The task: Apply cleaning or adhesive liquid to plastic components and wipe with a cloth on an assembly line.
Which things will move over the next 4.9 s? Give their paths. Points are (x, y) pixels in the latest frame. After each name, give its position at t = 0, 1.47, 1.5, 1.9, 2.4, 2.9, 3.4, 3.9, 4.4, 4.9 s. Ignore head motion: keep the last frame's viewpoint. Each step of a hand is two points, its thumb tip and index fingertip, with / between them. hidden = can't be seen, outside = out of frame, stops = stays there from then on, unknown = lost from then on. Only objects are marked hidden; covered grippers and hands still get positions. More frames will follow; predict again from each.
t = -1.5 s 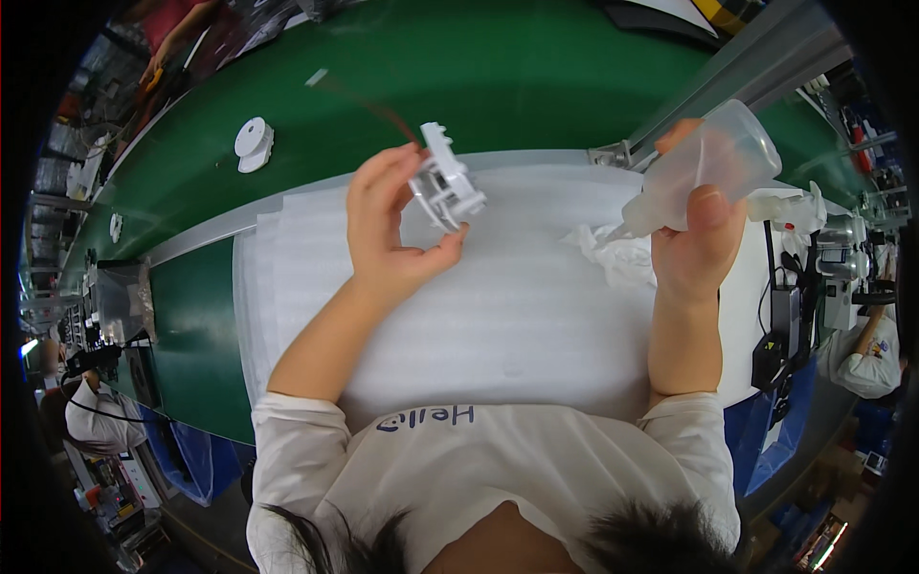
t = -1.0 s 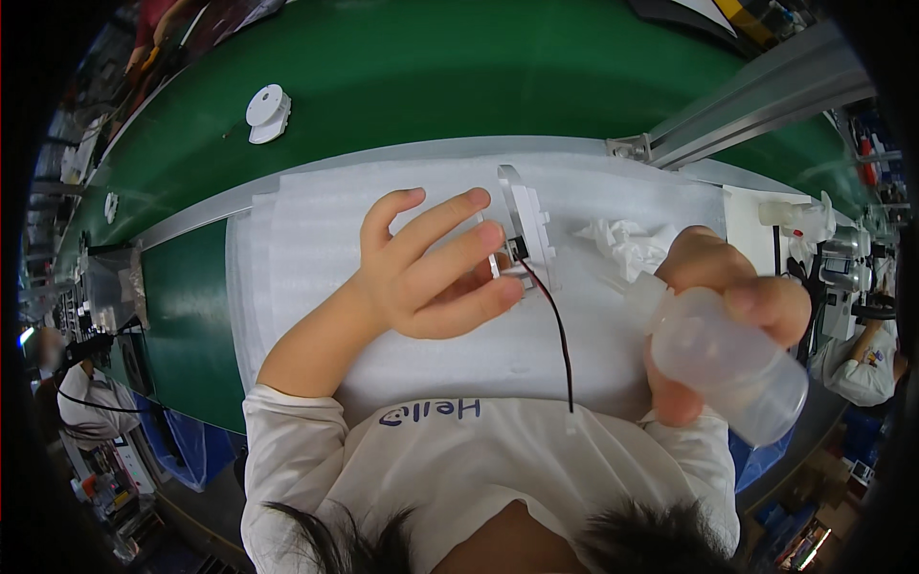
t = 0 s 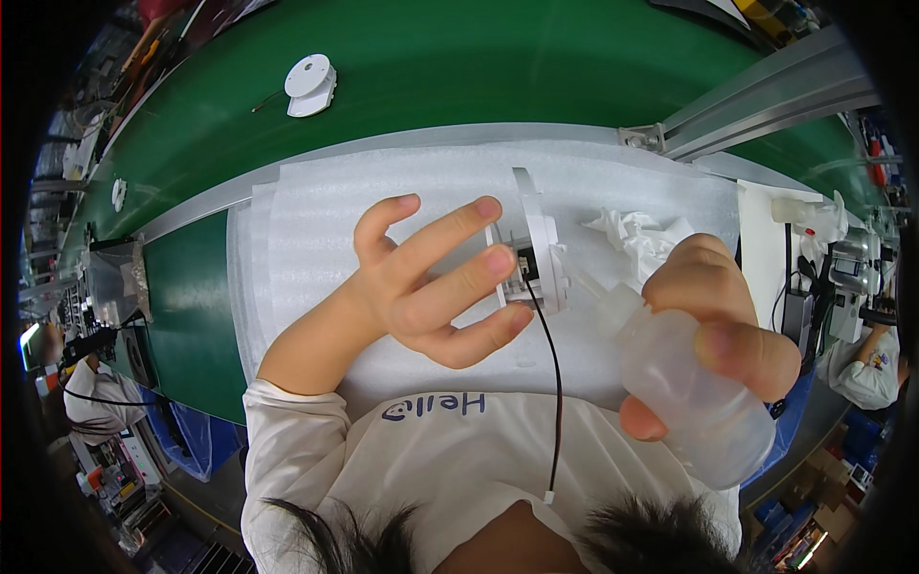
translucent squeeze bottle: (689, 387) (674, 408) (673, 407) (667, 408) (671, 402) (681, 399) (683, 394) (707, 373) (747, 366) (770, 367)
white plastic motor assembly with wire: (530, 251) (529, 245) (528, 245) (534, 243) (545, 236) (554, 226) (546, 206) (475, 107) (413, 59) (413, 59)
white plastic motor assembly with wire: (310, 85) (310, 85) (310, 85) (310, 85) (310, 85) (310, 85) (310, 85) (310, 85) (310, 85) (773, 94)
left hand: (511, 294)/(521, 310) (520, 272)/(524, 256) (523, 274)/(523, 253) (519, 284)/(511, 217) (532, 293)/(511, 182) (551, 290)/(513, 177) (517, 248)/(512, 178) (461, 129)/(432, 99) (521, 37)/(454, 23) (637, 63)/(586, 38)
right hand: (594, 448)/(721, 334) (590, 406)/(691, 375) (591, 406)/(692, 376) (592, 445)/(689, 382) (602, 444)/(696, 387) (619, 380)/(698, 386) (621, 380)/(702, 382) (642, 434)/(723, 338) (694, 441)/(751, 317) (710, 442)/(781, 314)

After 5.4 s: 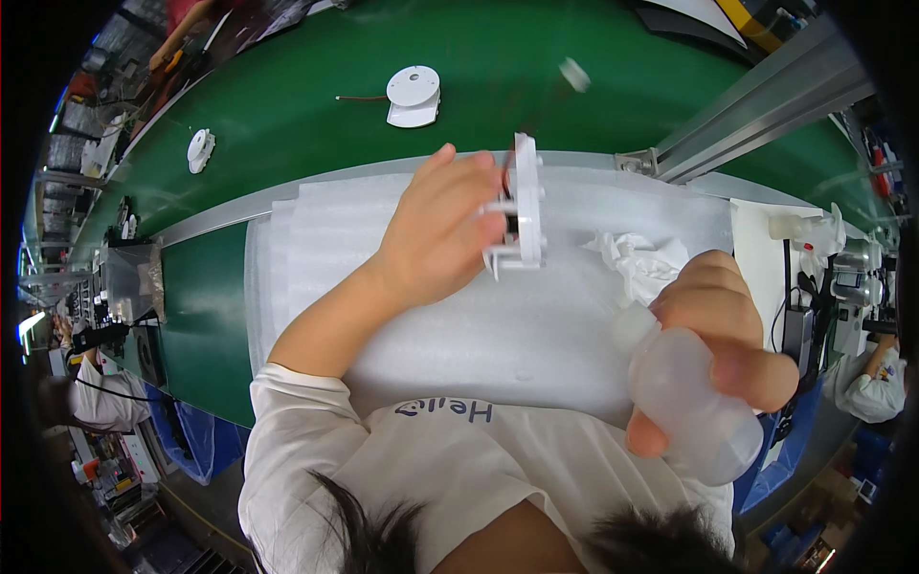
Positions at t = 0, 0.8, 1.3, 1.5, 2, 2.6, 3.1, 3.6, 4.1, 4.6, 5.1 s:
translucent squeeze bottle: (691, 399) (678, 382) (671, 391) (657, 396) (637, 397) (630, 402) (625, 393) (624, 389) (642, 399) (633, 381) (637, 384)
white plastic motor assembly with wire: (520, 208) (539, 255) (537, 240) (527, 232) (520, 221) (509, 232) (502, 217) (492, 200) (466, 122) (412, 93) (442, 92)
white plastic motor assembly with wire: (201, 149) (201, 149) (201, 149) (201, 149) (201, 149) (201, 149) (201, 149) (201, 149) (201, 149) (201, 149) (348, 93)
left hand: (503, 229)/(517, 218) (513, 256)/(534, 321) (509, 256)/(533, 302) (506, 252)/(523, 277) (521, 261)/(510, 205) (527, 290)/(488, 176) (516, 284)/(478, 167) (495, 249)/(477, 168) (483, 144)/(434, 95) (418, 98)/(385, 82) (373, 100)/(332, 97)
right hand: (609, 464)/(732, 361) (616, 454)/(712, 346) (609, 458)/(705, 364) (600, 455)/(690, 376) (581, 441)/(671, 383) (575, 448)/(659, 405) (579, 425)/(656, 388) (575, 422)/(654, 385) (582, 443)/(675, 378) (576, 414)/(652, 357) (584, 410)/(655, 360)

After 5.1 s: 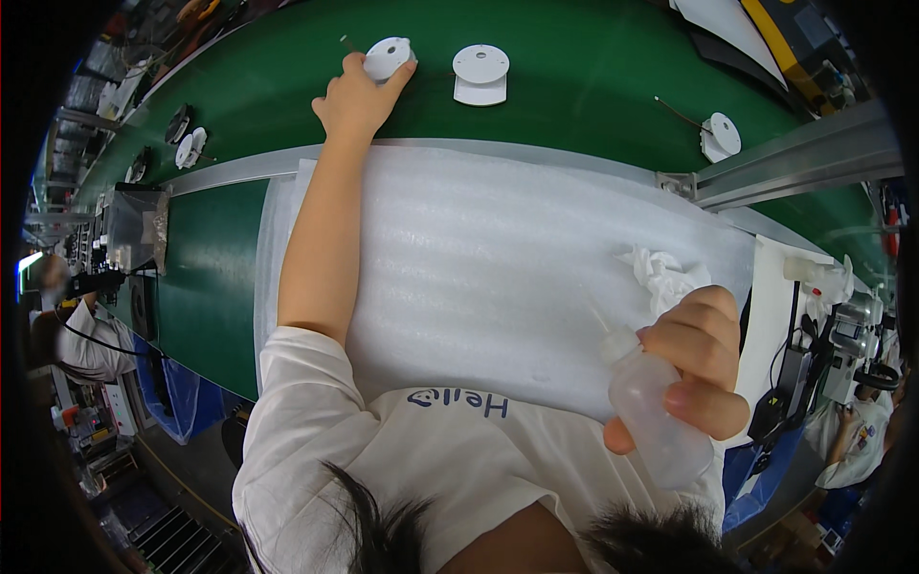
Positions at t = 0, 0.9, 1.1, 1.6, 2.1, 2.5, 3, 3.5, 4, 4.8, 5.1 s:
translucent squeeze bottle: (653, 412) (703, 414) (702, 411) (696, 407) (673, 418) (663, 419) (648, 431) (646, 430) (636, 427) (655, 420) (654, 417)
white plastic motor assembly with wire: (389, 60) (620, 230) (620, 239) (609, 246) (602, 238) (594, 233) (574, 230) (562, 226) (548, 203) (505, 94) (473, 78)
left hand: (408, 73)/(365, 63) (559, 244)/(576, 233) (560, 255)/(579, 249) (565, 270)/(579, 270) (556, 237)/(583, 231) (564, 253)/(581, 189) (549, 285)/(546, 162) (548, 294)/(544, 177) (543, 259)/(554, 162) (522, 90)/(497, 83) (498, 82)/(452, 64)
right hand: (595, 428)/(676, 391) (627, 470)/(745, 398) (628, 473)/(755, 392) (628, 467)/(750, 392) (611, 444)/(713, 408) (605, 446)/(697, 421) (580, 459)/(683, 448) (597, 426)/(673, 434) (586, 406)/(664, 429) (601, 436)/(691, 413) (595, 430)/(687, 396)

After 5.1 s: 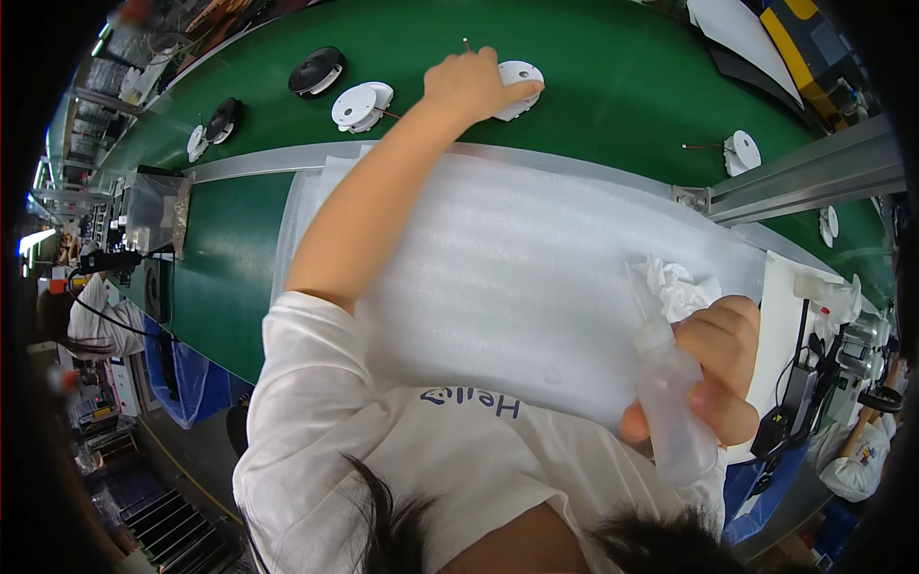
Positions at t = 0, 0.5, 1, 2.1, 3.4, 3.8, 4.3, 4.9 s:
translucent squeeze bottle: (673, 406) (685, 409) (693, 421) (688, 417) (654, 412) (652, 419) (656, 408) (647, 410)
white plastic motor assembly with wire: (517, 88) (554, 94) stops
white plastic motor assembly with wire: (362, 106) (385, 101) (527, 110) (604, 267) (586, 241) (577, 232) (570, 232) (556, 208)
left hand: (530, 93)/(486, 73) (333, 118)/(395, 99) (494, 154)/(495, 61) (548, 312)/(575, 230) (559, 302)/(557, 200) (558, 295)/(540, 186) (549, 264)/(540, 196) (493, 186)/(559, 201)
right hand: (618, 418)/(704, 386) (627, 430)/(712, 385) (633, 441)/(721, 398) (615, 435)/(724, 404) (599, 437)/(684, 406) (597, 452)/(683, 417) (604, 434)/(684, 405) (595, 426)/(672, 410)

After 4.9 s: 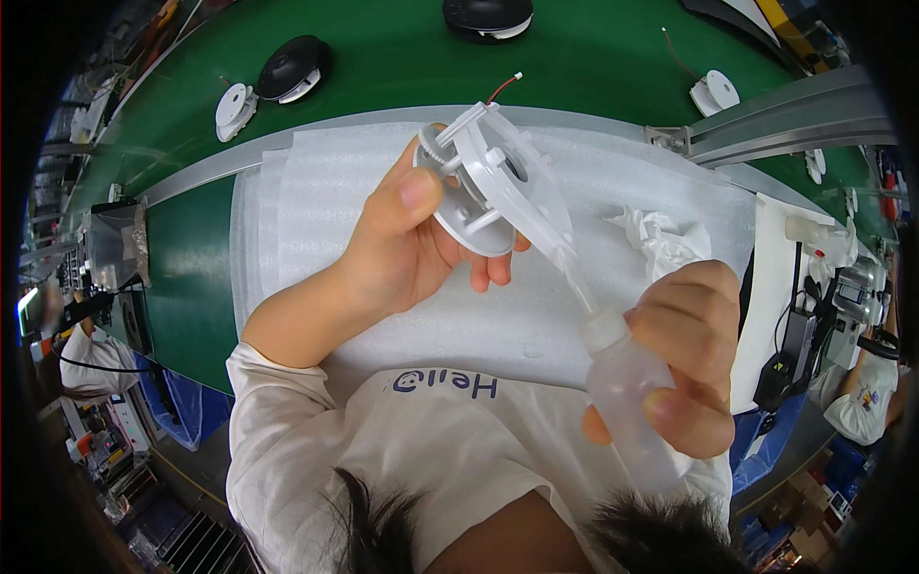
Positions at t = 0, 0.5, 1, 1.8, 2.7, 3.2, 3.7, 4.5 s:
translucent squeeze bottle: (632, 402) (655, 408) (664, 405) (684, 410) (685, 398) (661, 403) (644, 405) (644, 403)
white plastic motor assembly with wire: (488, 179) (442, 51) (740, 104) stops
white plastic motor assembly with wire: (235, 110) (235, 110) (264, 102) (557, 181) (568, 219) (553, 201) (547, 202) (529, 205)
left hand: (411, 163)/(508, 161) (478, 43)/(412, 30) (306, 74)/(272, 61) (504, 213)/(519, 164) (520, 263)/(548, 191) (514, 230)/(535, 192) (531, 247)/(532, 159) (525, 279)/(494, 143)
right hand: (575, 421)/(661, 405) (591, 447)/(700, 395) (604, 426)/(709, 383) (605, 460)/(732, 398) (607, 442)/(737, 390) (597, 419)/(701, 399) (587, 402)/(672, 407) (589, 400)/(670, 409)

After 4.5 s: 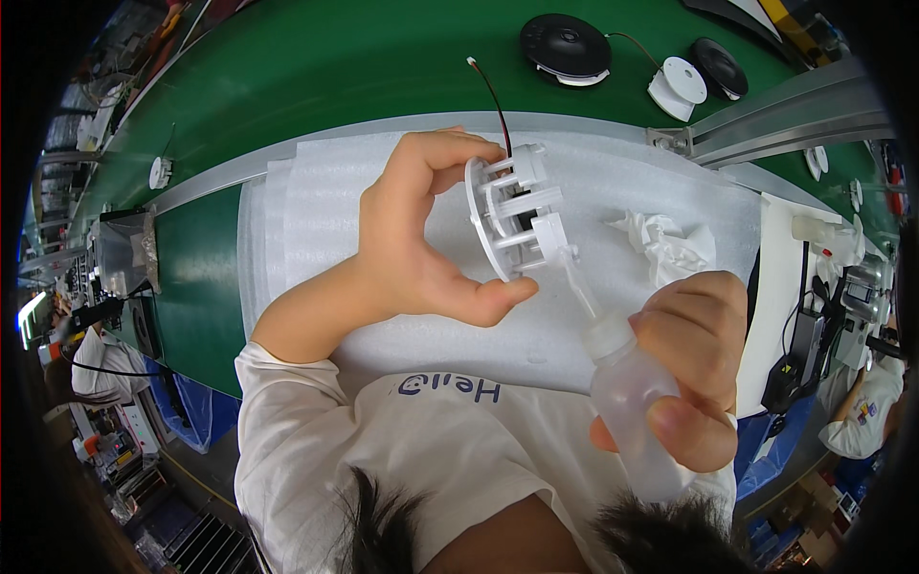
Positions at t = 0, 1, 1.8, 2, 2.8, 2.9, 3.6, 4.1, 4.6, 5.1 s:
translucent squeeze bottle: (636, 410) (628, 411) (617, 142) (613, 145) (603, 152) (625, 166) (654, 397) (646, 392) (634, 406) (621, 408)
white plastic motor assembly with wire: (518, 212) (493, 177) (383, 61) (428, 63) stops
white plastic motor assembly with wire: (161, 172) (161, 172) (161, 172) (161, 172) (193, 75) (136, 92) (515, 222) (519, 226) (518, 218) (513, 213)
left hand: (521, 285)/(486, 150) (475, 205)/(498, 125) (411, 56)/(355, 43) (297, 65)/(268, 54) (277, 73)/(240, 44) (355, 67)/(297, 17) (484, 249)/(505, 235) (492, 256)/(514, 252) (501, 250)/(516, 244) (507, 252)/(500, 175)
right hand: (582, 407)/(660, 417) (575, 401)/(654, 422) (635, 113)/(599, 130) (631, 120)/(599, 135) (618, 125)/(581, 137) (644, 143)/(594, 140) (579, 444)/(686, 372) (571, 447)/(684, 376) (569, 426)/(650, 386) (566, 432)/(643, 402)

